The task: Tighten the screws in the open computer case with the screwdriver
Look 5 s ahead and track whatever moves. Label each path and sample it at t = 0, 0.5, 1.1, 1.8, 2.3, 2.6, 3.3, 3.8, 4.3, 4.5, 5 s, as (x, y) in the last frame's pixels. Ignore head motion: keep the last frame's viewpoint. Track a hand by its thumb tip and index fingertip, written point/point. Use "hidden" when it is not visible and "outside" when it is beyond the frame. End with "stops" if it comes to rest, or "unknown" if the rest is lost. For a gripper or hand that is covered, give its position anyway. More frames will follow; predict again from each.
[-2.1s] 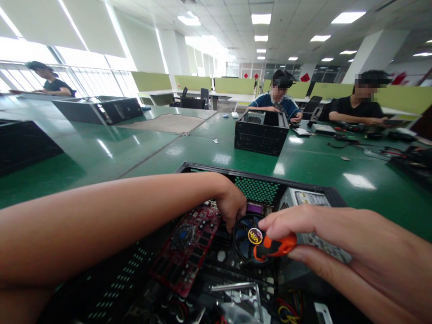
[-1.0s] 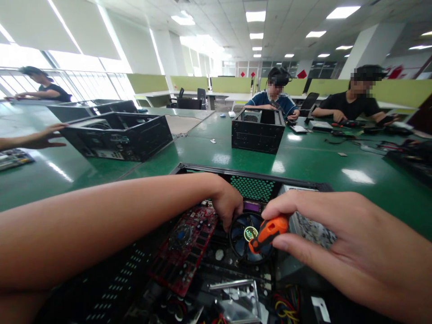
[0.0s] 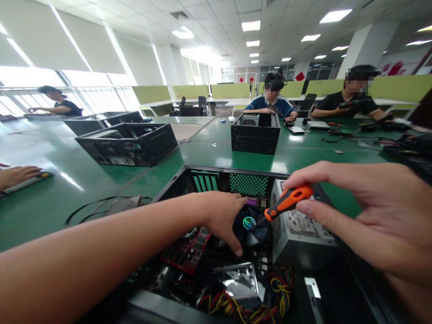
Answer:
orange and black screwdriver: (281, 205) (289, 188) (274, 184) (273, 188) (274, 187) (273, 187) (270, 188) (270, 206) (261, 208) (260, 211) (264, 208)
left hand: (243, 262)/(251, 207) (240, 254)/(252, 208) (225, 252)/(257, 209) (227, 255)/(254, 211) (228, 255)/(255, 209) (226, 256)/(254, 210) (237, 256)/(256, 210) (221, 251)/(254, 214) (221, 250)/(255, 214) (220, 251)/(255, 214) (225, 248)/(257, 215)
right hand: (299, 203)/(286, 199) (299, 182)/(287, 181) (281, 177)/(269, 181) (279, 180)/(267, 180) (281, 176)/(267, 177) (280, 176)/(268, 176) (270, 184)/(267, 186) (279, 194)/(259, 195) (271, 199)/(250, 200) (271, 202)/(249, 203) (266, 202)/(258, 209)

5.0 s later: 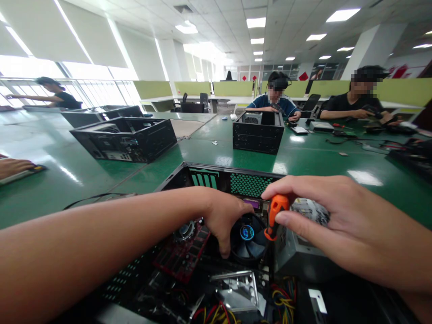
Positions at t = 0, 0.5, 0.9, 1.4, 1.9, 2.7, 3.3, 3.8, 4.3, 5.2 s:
orange and black screwdriver: (275, 219) (284, 223) (287, 187) (278, 191) (275, 192) (273, 233) (266, 229) (268, 218) (267, 205) (274, 187)
left hand: (224, 259)/(259, 220) (224, 256)/(262, 218) (224, 260)/(256, 214) (222, 258)/(254, 214) (223, 259)/(258, 215) (219, 254)/(261, 223) (220, 255)/(260, 223) (220, 254)/(256, 222) (215, 248)/(256, 216) (216, 249)/(254, 211)
right hand: (278, 212)/(266, 219) (292, 210)/(261, 206) (296, 178)/(273, 170) (283, 184)/(264, 177) (284, 184)/(262, 174) (286, 224)/(257, 218) (276, 221)/(251, 223) (269, 217)/(259, 217) (287, 205)/(255, 190) (280, 180)/(262, 178)

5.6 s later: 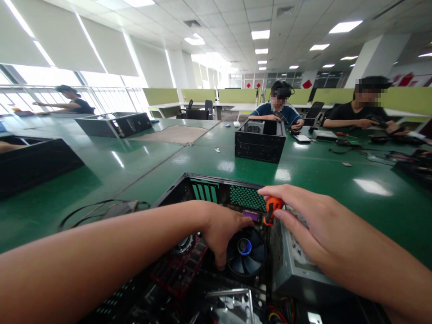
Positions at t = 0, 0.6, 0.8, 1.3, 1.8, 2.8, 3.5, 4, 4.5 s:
orange and black screwdriver: (271, 212) (282, 230) (271, 250) (263, 250) (267, 249) (265, 244) (285, 222) (283, 219) (278, 201)
round black CPU cooler fan: (246, 251) (246, 251) (246, 252) (245, 253) (245, 252) (246, 251) (248, 245) stops
left hand: (217, 273)/(255, 226) (216, 272)/(255, 230) (219, 277)/(252, 249) (217, 275)/(247, 251) (217, 276)/(248, 254) (224, 284)/(263, 238) (224, 275)/(256, 226) (229, 272)/(252, 222) (230, 275)/(252, 218)
right hand: (277, 212)/(257, 199) (289, 227)/(265, 218) (286, 240)/(251, 240) (269, 247)/(236, 235) (273, 244)/(243, 239) (269, 235)/(247, 232) (296, 213)/(272, 201) (293, 213)/(273, 200) (287, 195)/(276, 187)

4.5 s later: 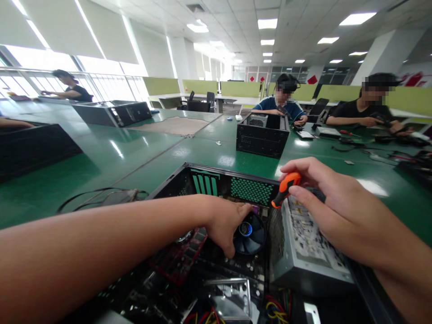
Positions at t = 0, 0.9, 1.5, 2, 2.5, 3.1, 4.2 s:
orange and black screwdriver: (283, 192) (280, 195) (282, 193) (284, 194) (281, 193) (268, 226) (265, 233)
left hand: (229, 265)/(252, 210) (225, 267)/(257, 211) (224, 266)/(256, 211) (226, 265)/(257, 210) (219, 253)/(255, 207) (216, 253)/(246, 227) unknown
right hand: (293, 185)/(281, 177) (288, 190)/(276, 186) (291, 189)/(278, 185) (284, 190)/(281, 191) (290, 189)/(268, 178) (280, 221)/(255, 210) (267, 229)/(253, 226)

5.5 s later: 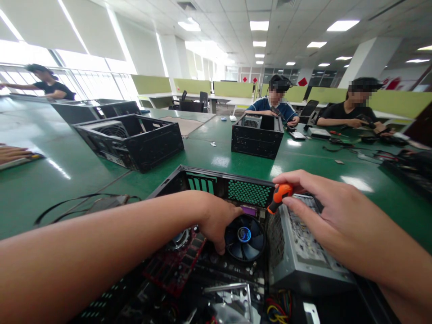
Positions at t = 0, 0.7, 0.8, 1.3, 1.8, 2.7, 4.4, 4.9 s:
orange and black screwdriver: (278, 199) (280, 199) (280, 200) (275, 228) (271, 227) (266, 233) (281, 200) (277, 203)
left hand: (220, 261)/(244, 215) (219, 260)/(245, 214) (218, 259)/(245, 214) (214, 258)/(248, 218) (214, 256)/(248, 219) (214, 257)/(249, 223) unknown
right hand: (285, 196)/(271, 191) (290, 197)/(269, 189) (287, 199)/(268, 191) (283, 222)/(256, 215) (278, 219)/(254, 216) (278, 225)/(254, 220) (288, 197)/(272, 189) (283, 199)/(271, 196)

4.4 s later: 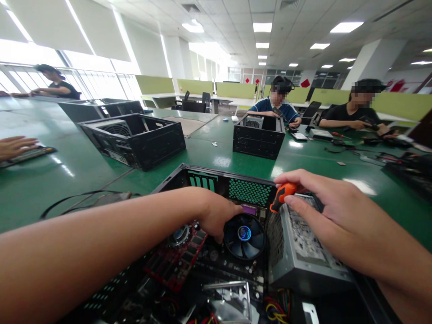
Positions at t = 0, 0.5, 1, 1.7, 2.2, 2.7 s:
orange and black screwdriver: (281, 197) (277, 200) (277, 202) (266, 137) hidden (174, 174)
round black CPU cooler fan: hidden (244, 237) (245, 237) (238, 249) (175, 227) (183, 233)
right hand: (288, 194)/(272, 186) (283, 196)/(271, 193) (278, 199)/(263, 192) (273, 126)/(258, 111) unknown

